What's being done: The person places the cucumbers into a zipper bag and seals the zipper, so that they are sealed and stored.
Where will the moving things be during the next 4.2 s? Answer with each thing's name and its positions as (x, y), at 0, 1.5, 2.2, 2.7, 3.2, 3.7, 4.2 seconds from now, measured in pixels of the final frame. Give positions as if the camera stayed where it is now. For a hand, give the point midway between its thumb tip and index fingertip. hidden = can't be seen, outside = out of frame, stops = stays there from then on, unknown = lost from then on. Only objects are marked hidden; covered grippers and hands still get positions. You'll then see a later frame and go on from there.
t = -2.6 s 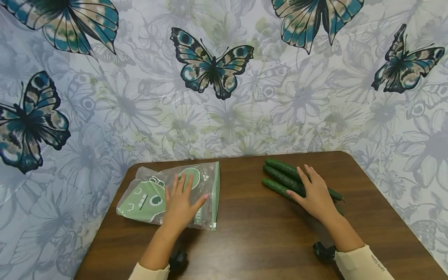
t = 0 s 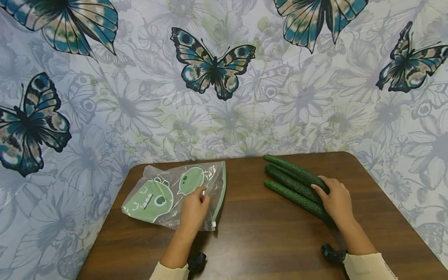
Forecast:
clear zipper bag with green cartoon print: (176, 195) (180, 195) (181, 195) (183, 195) (184, 195) (185, 196) (187, 197)
slender green cucumber: (302, 173) (274, 186) (258, 189) (249, 191) (241, 191) (229, 191) (220, 191)
left hand: (201, 191) (204, 190) (206, 191) (208, 191) (209, 191) (210, 192) (213, 192)
right hand: (310, 181) (282, 192) (267, 194) (259, 195) (251, 194) (241, 194) (233, 192)

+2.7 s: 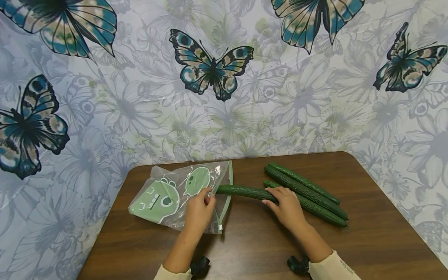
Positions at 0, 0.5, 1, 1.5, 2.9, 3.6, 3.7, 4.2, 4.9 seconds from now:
clear zipper bag with green cartoon print: (182, 196) (183, 197) (185, 198) (187, 199) (182, 198) (187, 199) stops
slender green cucumber: (249, 192) (240, 191) (228, 192) (220, 192) (208, 192) (200, 194) (200, 195) (197, 197) (195, 197)
left hand: (207, 192) (208, 192) (210, 193) (212, 193) (215, 192) (221, 195) stops
right hand: (258, 195) (250, 195) (240, 195) (232, 193) (229, 192) (220, 193) (219, 194) (219, 201) (218, 204)

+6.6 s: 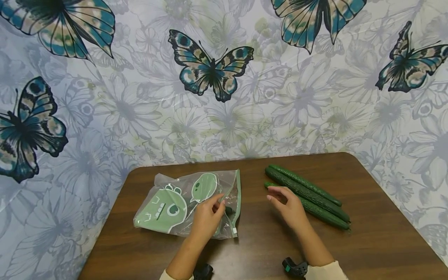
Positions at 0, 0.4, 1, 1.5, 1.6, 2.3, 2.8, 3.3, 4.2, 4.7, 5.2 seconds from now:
bright green cucumber: (307, 205) (307, 205) (307, 205) (307, 205) (307, 205) (305, 204) (306, 204) (304, 204) (291, 204) (279, 205) (268, 206)
right hand: (262, 192) (277, 192) (299, 196) (309, 202) (310, 204) (314, 213) (315, 214) (313, 213) (301, 211) (292, 212) (280, 212)

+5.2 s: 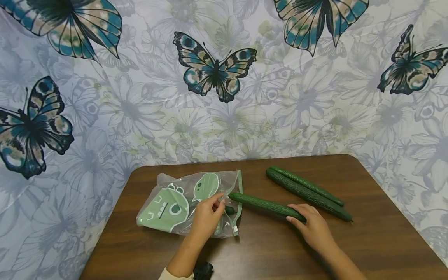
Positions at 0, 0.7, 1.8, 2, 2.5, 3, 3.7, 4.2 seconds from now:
bright green cucumber: (270, 206) (253, 204) (232, 200) (229, 200) (224, 200) (225, 199) (216, 198) (209, 197)
right hand: (282, 212) (268, 208) (249, 202) (246, 202) (241, 201) (242, 200) (236, 197) (230, 196)

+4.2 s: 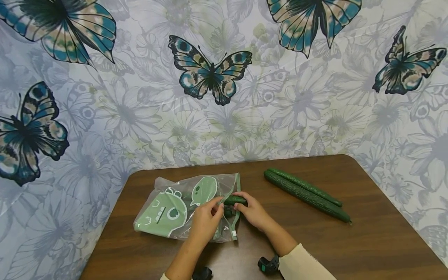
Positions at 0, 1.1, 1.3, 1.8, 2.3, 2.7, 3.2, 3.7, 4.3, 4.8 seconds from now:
bright green cucumber: (206, 200) (200, 199) (198, 198) (195, 199) stops
right hand: (228, 199) (224, 198) (223, 196) (219, 200) (219, 202) (221, 199) (226, 194) (241, 192) (262, 191) (283, 190)

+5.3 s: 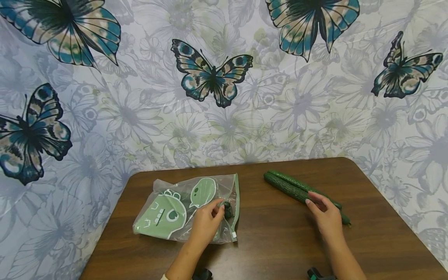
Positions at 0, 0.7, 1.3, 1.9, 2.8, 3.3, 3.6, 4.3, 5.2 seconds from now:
thick dark green cucumber: (306, 198) (306, 198) (307, 198) (306, 199) (303, 200) (294, 200) (290, 203) (278, 213) (263, 223)
right hand: (302, 195) (323, 199) (326, 206) (318, 207) (316, 208) (309, 209) (305, 210) (294, 217) (279, 222)

